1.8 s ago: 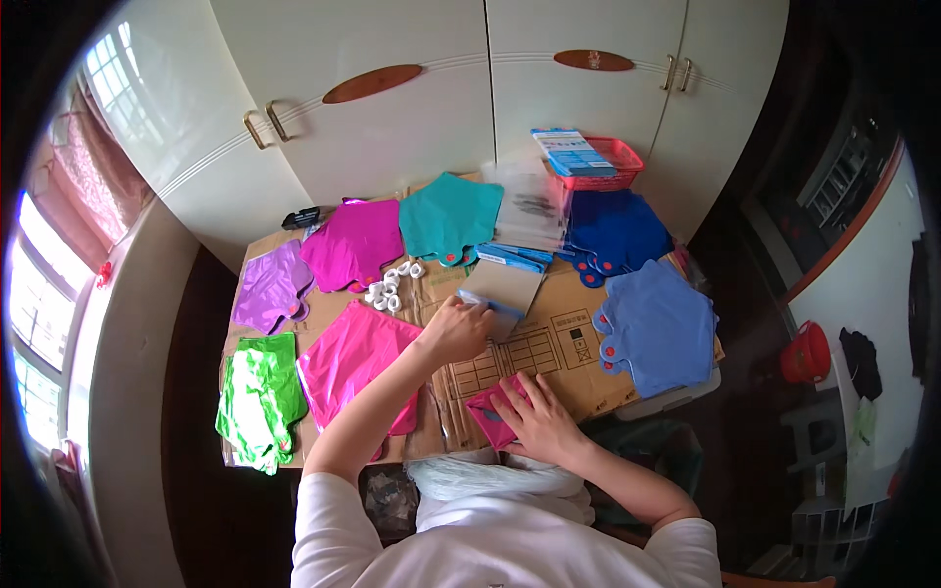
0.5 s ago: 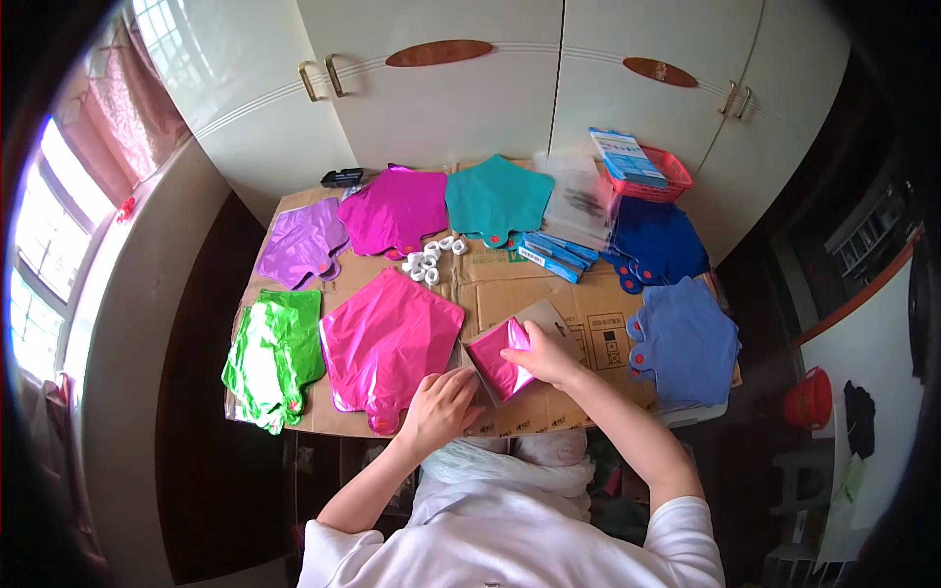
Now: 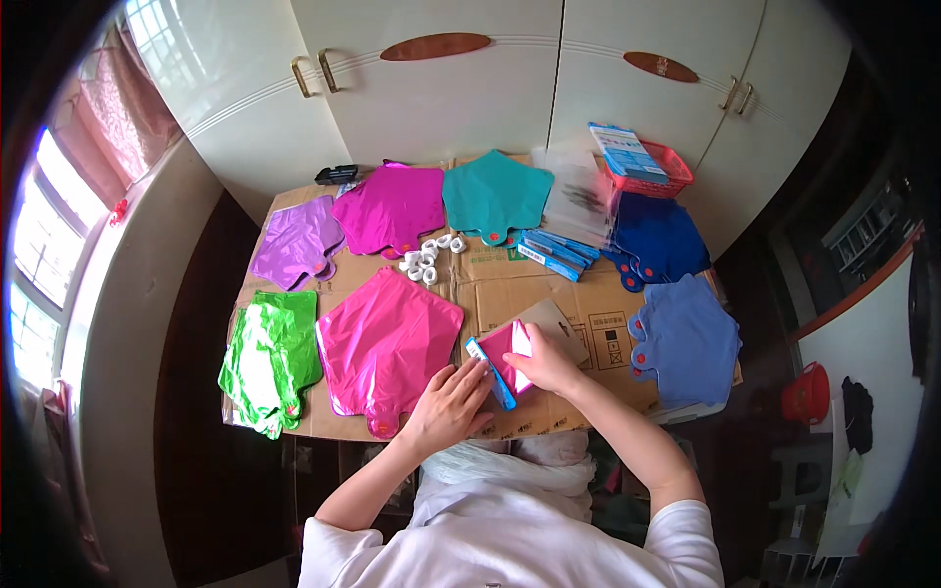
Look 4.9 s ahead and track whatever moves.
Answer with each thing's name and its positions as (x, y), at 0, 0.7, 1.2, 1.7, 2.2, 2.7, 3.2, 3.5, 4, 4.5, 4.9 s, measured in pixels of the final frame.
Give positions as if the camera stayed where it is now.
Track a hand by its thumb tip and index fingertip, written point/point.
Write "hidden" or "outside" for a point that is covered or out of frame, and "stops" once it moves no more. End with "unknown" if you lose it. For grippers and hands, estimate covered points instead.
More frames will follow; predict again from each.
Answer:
folded pink foil balloon: (507, 357) (511, 383) (509, 388) (504, 387) (511, 357) (518, 352) (522, 358) stops
left hand: (489, 412)/(490, 375) (474, 366)/(490, 356) (467, 368)/(481, 351) (461, 358)/(477, 351) (446, 358)/(442, 337) (502, 409)/(497, 362) (513, 419)/(508, 364) (513, 420)/(509, 365) (513, 421)/(508, 364) (511, 422)/(506, 364) (507, 417)/(504, 375)
right hand: (502, 352)/(519, 333) (519, 395)/(504, 389) (518, 404)/(509, 390) (513, 402)/(506, 393) (541, 366)/(539, 355) (530, 352)/(536, 315) (537, 364)/(547, 324) (537, 372)/(553, 328) (518, 379)/(525, 331) stops

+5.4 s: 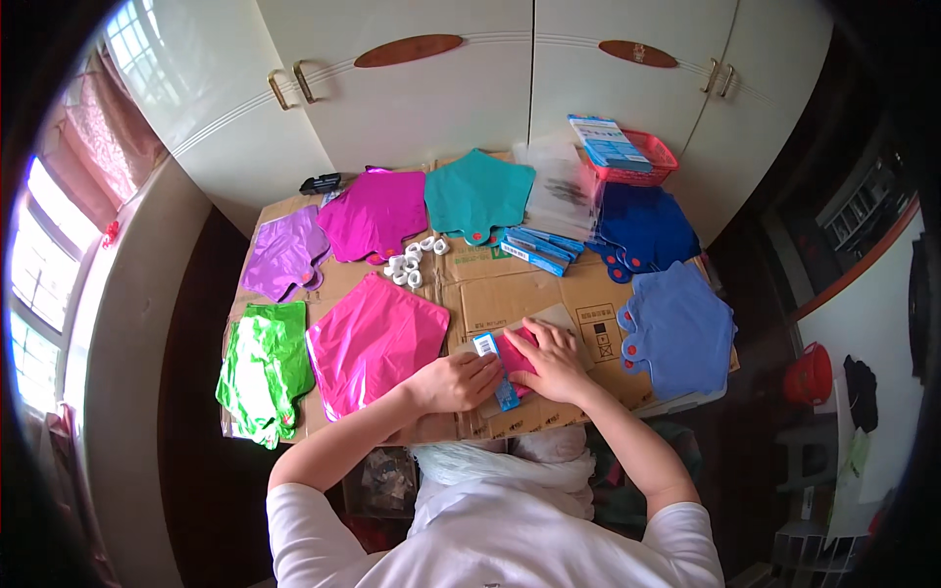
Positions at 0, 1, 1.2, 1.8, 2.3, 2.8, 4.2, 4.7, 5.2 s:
folded pink foil balloon: (518, 360) (525, 369) (523, 369) (506, 378) stops
blue printed cardboard backing card: (531, 354) (529, 352) (527, 352) (504, 368) (506, 370) (504, 365) (508, 371) (512, 362) (509, 363)
small white ribbon roll: hidden hidden hidden (416, 281) (495, 324) (500, 354) hidden hidden hidden
left hand: (482, 385)/(499, 372) (485, 385)/(501, 374) (485, 386)/(501, 374) (489, 421)/(498, 402) (492, 422)/(499, 403) (490, 421)/(498, 402) (490, 425)/(498, 408) (492, 412)/(495, 400) (494, 413)/(495, 403)
right hand: (513, 378)/(507, 331) (508, 344)/(496, 313) (506, 347)/(498, 310) (432, 295)/(428, 285) (498, 326)/(502, 319) (523, 380)/(516, 360) (467, 347)/(455, 324) (518, 266)/(512, 254) (563, 215)/(564, 211)

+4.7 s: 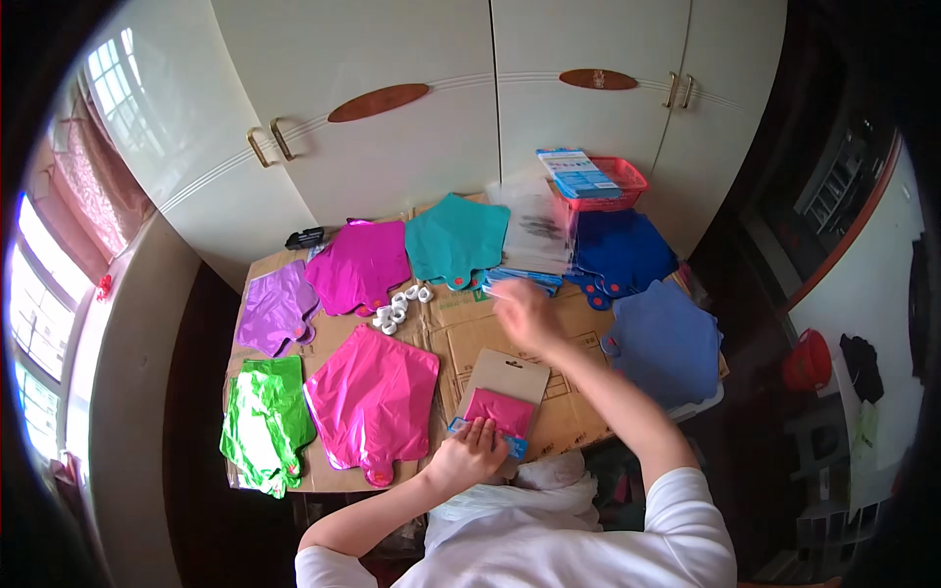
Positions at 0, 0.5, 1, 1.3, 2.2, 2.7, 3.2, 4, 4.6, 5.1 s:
folded pink foil balloon: (500, 413) (499, 414) (499, 412) (480, 395) (483, 411) (485, 420) (485, 419) (487, 422) (492, 432) (501, 425)
blue printed cardboard backing card: (503, 398) (501, 400) (503, 399) (495, 383) (493, 396) (491, 404) (490, 404) (493, 406) (501, 417) (512, 411)
clear plastic bag: (532, 225) (531, 224) (543, 302) (568, 352) (561, 350) (566, 351) (560, 360) (557, 354) (554, 358) (554, 364)
left hand: (490, 447)/(492, 436) (492, 448)/(492, 438) (488, 447)/(493, 434) (465, 433)/(472, 414) unknown
right hand: (502, 305)/(495, 294) (543, 249)/(543, 245) (555, 343)/(555, 329) (564, 377)/(563, 364) (553, 380)/(557, 378) (531, 379)/(533, 374) (486, 404)/(482, 398) (553, 379)/(555, 378) (528, 380)/(533, 381) (528, 393)/(531, 393)

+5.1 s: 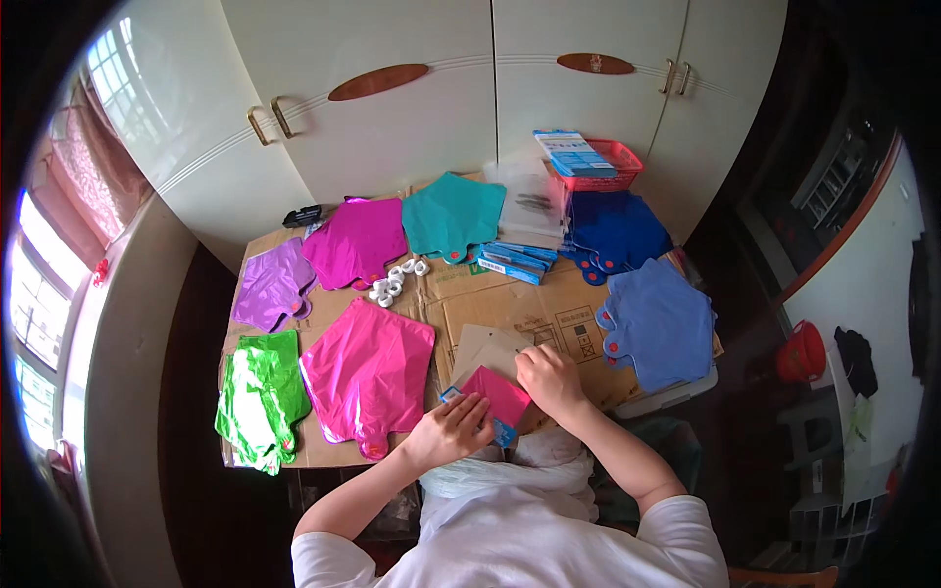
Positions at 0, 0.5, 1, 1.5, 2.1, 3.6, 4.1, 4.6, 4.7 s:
folded pink foil balloon: (496, 397) (497, 388) (502, 375) (505, 366) (505, 369) (503, 352) (504, 356) (508, 347) (508, 347)
blue printed cardboard backing card: (506, 384) (507, 376) (508, 363) (510, 353) (514, 355) (508, 337) (512, 340) (513, 332) (513, 329)
clear plastic bag: (547, 338) (541, 336) (530, 314) (523, 309) (529, 315) (518, 299) (522, 305) (522, 297) (522, 294)
left hand: (478, 425)/(483, 420) (484, 418)/(488, 411) (487, 406)/(494, 395) (491, 404)/(497, 393) (488, 406)/(494, 397) (490, 391)/(495, 386) (492, 391)/(498, 387) (490, 393)/(507, 374) (489, 393)/(507, 374)
right hand: (522, 366)/(525, 367) (510, 368)/(516, 371) (556, 354)/(567, 332) (533, 377)/(523, 360) (546, 364)/(535, 355) (529, 370)/(521, 364) (544, 346)/(532, 355) (518, 380)/(513, 357) (517, 380)/(513, 355)

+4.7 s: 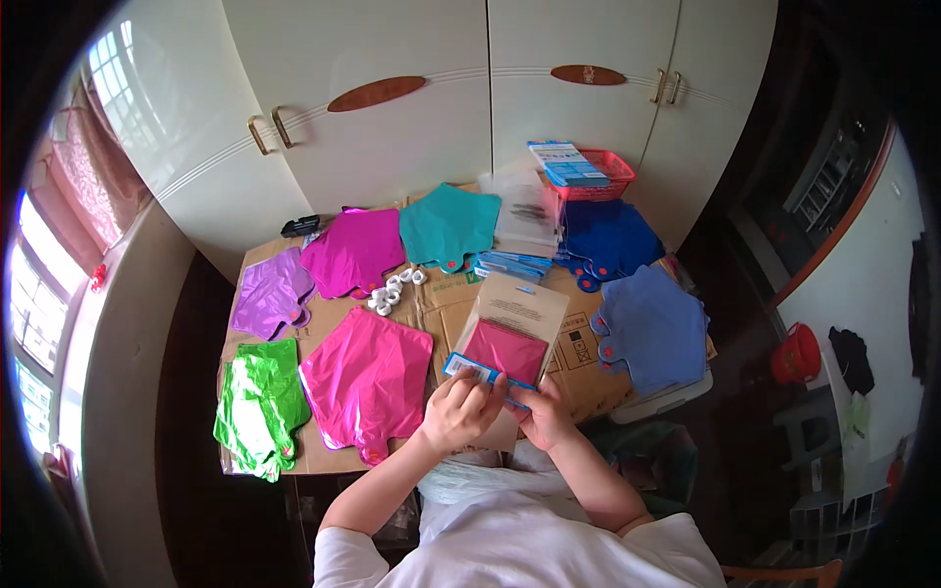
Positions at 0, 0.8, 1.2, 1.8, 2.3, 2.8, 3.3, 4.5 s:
blue printed cardboard backing card: (510, 335) (506, 332) (498, 329) (490, 332) (492, 332) (497, 325) (490, 325) (505, 324)
clear plastic bag: (519, 301) (506, 313) (497, 311) (490, 316) (490, 317) (496, 312) (489, 314) (505, 327)
left hand: (488, 398)/(505, 379) (463, 377)/(468, 379) (458, 376)/(463, 376) (465, 378)/(469, 375) (472, 380)/(479, 373) (449, 369)/(473, 369) (443, 372)/(464, 378) (470, 382)/(475, 375)
right hand: (515, 385)/(510, 361) (519, 387)/(509, 365) (524, 387)/(515, 368) (529, 377)/(528, 366) (533, 377)/(531, 367) (533, 376)/(530, 366) (526, 378)/(521, 368) (526, 382)/(531, 377)

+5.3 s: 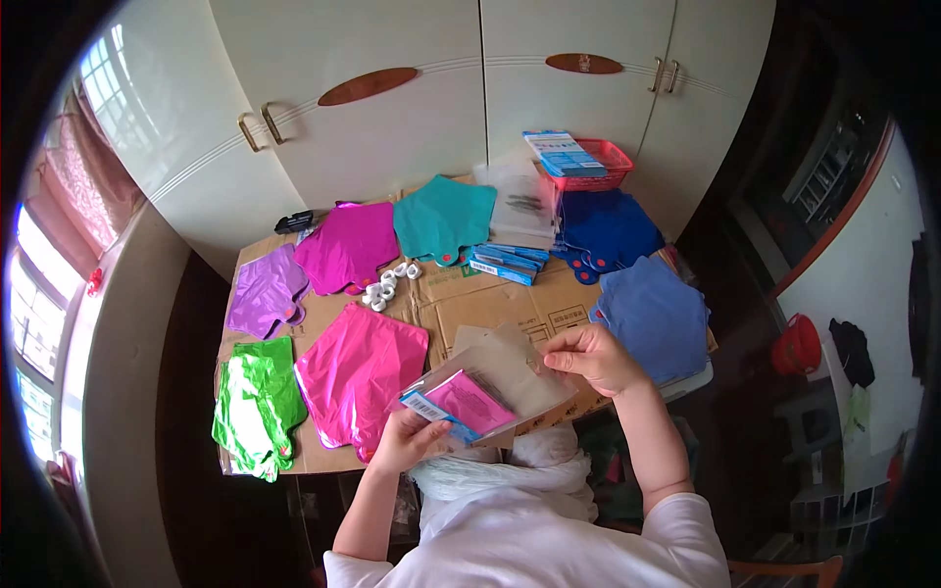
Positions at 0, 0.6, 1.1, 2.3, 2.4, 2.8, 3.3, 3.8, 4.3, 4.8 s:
folded pink foil balloon: (469, 403) (467, 419) (467, 399) (467, 398) (466, 398) (455, 420) hidden hidden hidden hidden
blue printed cardboard backing card: (488, 388) (489, 410) (485, 386) (476, 381) (474, 385) (476, 391) (490, 411) (469, 413) (470, 421) (479, 419)
clear plastic bag: (485, 390) (486, 411) (481, 389) (476, 383) (474, 387) (475, 394) (487, 412) (466, 415) (467, 423) (475, 422)
left hand: (446, 424)/(451, 413) (443, 433)/(454, 422) (442, 423)/(447, 415) (445, 421)/(447, 416) (448, 424)/(449, 420) (449, 431)/(447, 421) (433, 433)/(437, 420) (405, 424)/(411, 422) stops
right hand: (548, 361)/(537, 353) (559, 397)/(541, 393) (536, 365)/(542, 359) (525, 365)/(529, 355) (525, 364)/(529, 358) (519, 369)/(523, 361) (528, 382)/(530, 376) (538, 383)/(522, 386) (550, 383)/(507, 384) (544, 373)/(499, 378)

